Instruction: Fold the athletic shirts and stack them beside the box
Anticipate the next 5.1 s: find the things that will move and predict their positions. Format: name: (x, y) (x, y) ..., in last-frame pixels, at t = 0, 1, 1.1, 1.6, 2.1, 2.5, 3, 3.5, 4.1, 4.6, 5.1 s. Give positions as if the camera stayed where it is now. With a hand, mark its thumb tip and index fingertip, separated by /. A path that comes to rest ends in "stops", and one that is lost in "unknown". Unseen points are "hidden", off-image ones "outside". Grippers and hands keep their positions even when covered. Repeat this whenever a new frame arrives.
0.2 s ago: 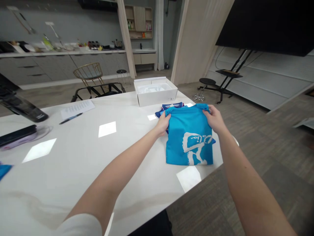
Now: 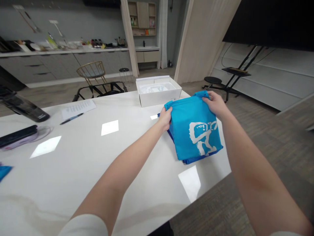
purple jersey with pink striped sleeve: outside outside outside outside outside outside (17, 180) (78, 167) (108, 162) (119, 153) (107, 166)
left hand: (173, 107)/(171, 104) (184, 157)/(183, 140) (176, 159)/(177, 144) (94, 167)/(101, 162) outside outside (81, 164)/(86, 165) (67, 156)/(62, 152) (111, 134)/(108, 127) (129, 125)/(130, 119) (123, 128)/(124, 125)
right hand: (201, 99)/(201, 96) (186, 143)/(185, 133) (178, 148)/(176, 139) (109, 157)/(108, 155) (8, 193)/(8, 193) (6, 196)/(9, 194) (72, 150)/(76, 148) (102, 157)/(99, 152) (127, 167)/(126, 158) (124, 166)/(124, 157) (102, 206)/(108, 203)

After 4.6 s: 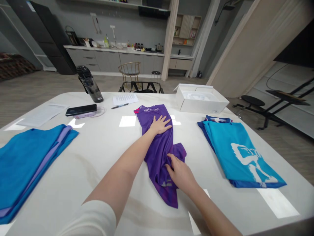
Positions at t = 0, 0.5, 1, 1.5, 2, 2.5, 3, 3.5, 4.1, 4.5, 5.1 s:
purple jersey with pink striped sleeve: (161, 149) (151, 162) (153, 166) (142, 161) (145, 158) (140, 155) (137, 154) (128, 153) (138, 153) (146, 146) (150, 146)
left hand: (172, 126)/(170, 120) (167, 127)/(165, 124) (160, 124)/(162, 125) (120, 128)/(121, 123) (142, 124)/(143, 123) (114, 116)/(112, 113) (136, 122)/(136, 123) (75, 108)/(73, 109) (117, 128)/(114, 125) (118, 127)/(113, 122) (126, 118)/(124, 116)
right hand: (168, 164)/(167, 156) (154, 197)/(160, 196) (166, 140)/(170, 145) (151, 130)/(152, 122) (156, 123)/(157, 123) (140, 129)/(140, 122) (146, 124)/(145, 122) (127, 121)/(127, 122) (142, 114)/(145, 116) (178, 119)/(180, 122) (159, 117)/(162, 114)

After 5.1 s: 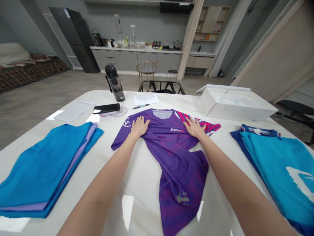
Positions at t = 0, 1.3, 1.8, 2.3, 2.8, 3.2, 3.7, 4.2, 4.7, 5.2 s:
purple jersey with pink striped sleeve: (176, 156) (177, 152) (178, 149) (177, 148) (179, 149) (180, 147) (178, 149) (180, 147) (178, 146) (177, 159)
left hand: (149, 120)/(145, 117) (156, 123)/(153, 117) (155, 114)/(149, 109) (135, 119)/(130, 115) (146, 118)/(143, 113) (148, 118)/(144, 113) (157, 115)/(152, 110) (165, 125)/(165, 121) (173, 154)/(175, 146) (176, 181)/(185, 176)
right hand: (184, 121)/(186, 118) (182, 119)/(185, 113) (174, 114)/(178, 110) (174, 113)/(179, 109) (191, 114)/(194, 111) (212, 123)/(217, 122) (177, 116)/(181, 112) (176, 122)/(177, 117) (186, 153)/(189, 149) (180, 192)/(182, 188)

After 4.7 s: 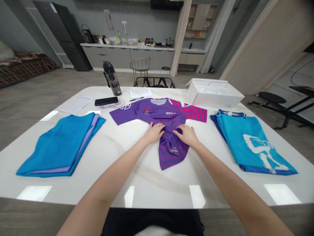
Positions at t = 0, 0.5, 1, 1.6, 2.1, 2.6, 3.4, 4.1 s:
purple jersey with pink striped sleeve: (168, 126) (165, 130) (160, 140) (159, 142) (165, 151) (162, 151) (163, 148) (163, 144)
left hand: (164, 132)/(166, 127) (165, 146)/(171, 143) (139, 165)/(147, 164) (157, 174)/(153, 158) (146, 183)/(143, 164) (147, 188)/(141, 167) (159, 182)/(156, 162) (154, 163)/(152, 149)
right hand: (174, 130)/(176, 128) (166, 149)/(169, 148) (174, 161)/(171, 155) (185, 168)/(179, 162) (220, 184)/(212, 176) (192, 181)/(193, 165) (187, 173)/(188, 157) (174, 163)/(175, 148)

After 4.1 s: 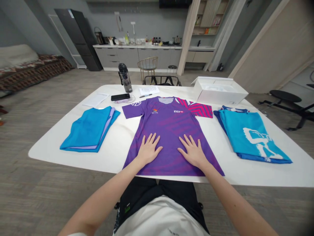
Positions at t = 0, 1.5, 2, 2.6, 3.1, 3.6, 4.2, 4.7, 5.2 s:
purple jersey with pink striped sleeve: (169, 132) (168, 137) (167, 135) (167, 135) (171, 134) (173, 133) (174, 125) (166, 134) (163, 133)
left hand: (162, 147)/(160, 136) (142, 104)/(140, 101) (159, 101)/(155, 99) (159, 100)/(155, 97) (171, 98)/(171, 96) (175, 97)/(176, 96) (175, 92)/(176, 92) (165, 99)/(163, 102) (161, 107)/(159, 110)
right hand: (178, 148)/(179, 137) (188, 103)/(192, 101) (169, 101)/(173, 99) (170, 100)/(173, 97) (199, 102)/(198, 103) (210, 103)/(209, 104) (194, 88)/(195, 90) (176, 97)/(173, 95) (171, 97)/(170, 97)

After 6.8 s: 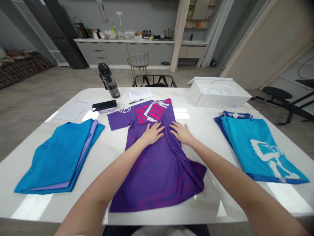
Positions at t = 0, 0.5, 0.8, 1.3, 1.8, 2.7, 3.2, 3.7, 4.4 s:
purple jersey with pink striped sleeve: (156, 154) (156, 151) (155, 152) (153, 157) (155, 158) (153, 156) (155, 149) (154, 157) (150, 148)
left hand: (164, 134)/(165, 127) (173, 155)/(176, 148) (175, 162)/(179, 155) (176, 184)/(179, 182) (171, 198)/(177, 198) (179, 210)/(181, 189) (176, 186)/(175, 165) (136, 124)/(136, 121) (109, 114)/(109, 115)
right hand: (171, 131)/(169, 126) (182, 158)/(184, 153) (192, 170)/(195, 170) (189, 197)/(186, 188) (201, 197)/(192, 186) (192, 202)/(195, 200) (179, 170)/(176, 155) (156, 126)/(156, 120) (136, 108)/(136, 109)

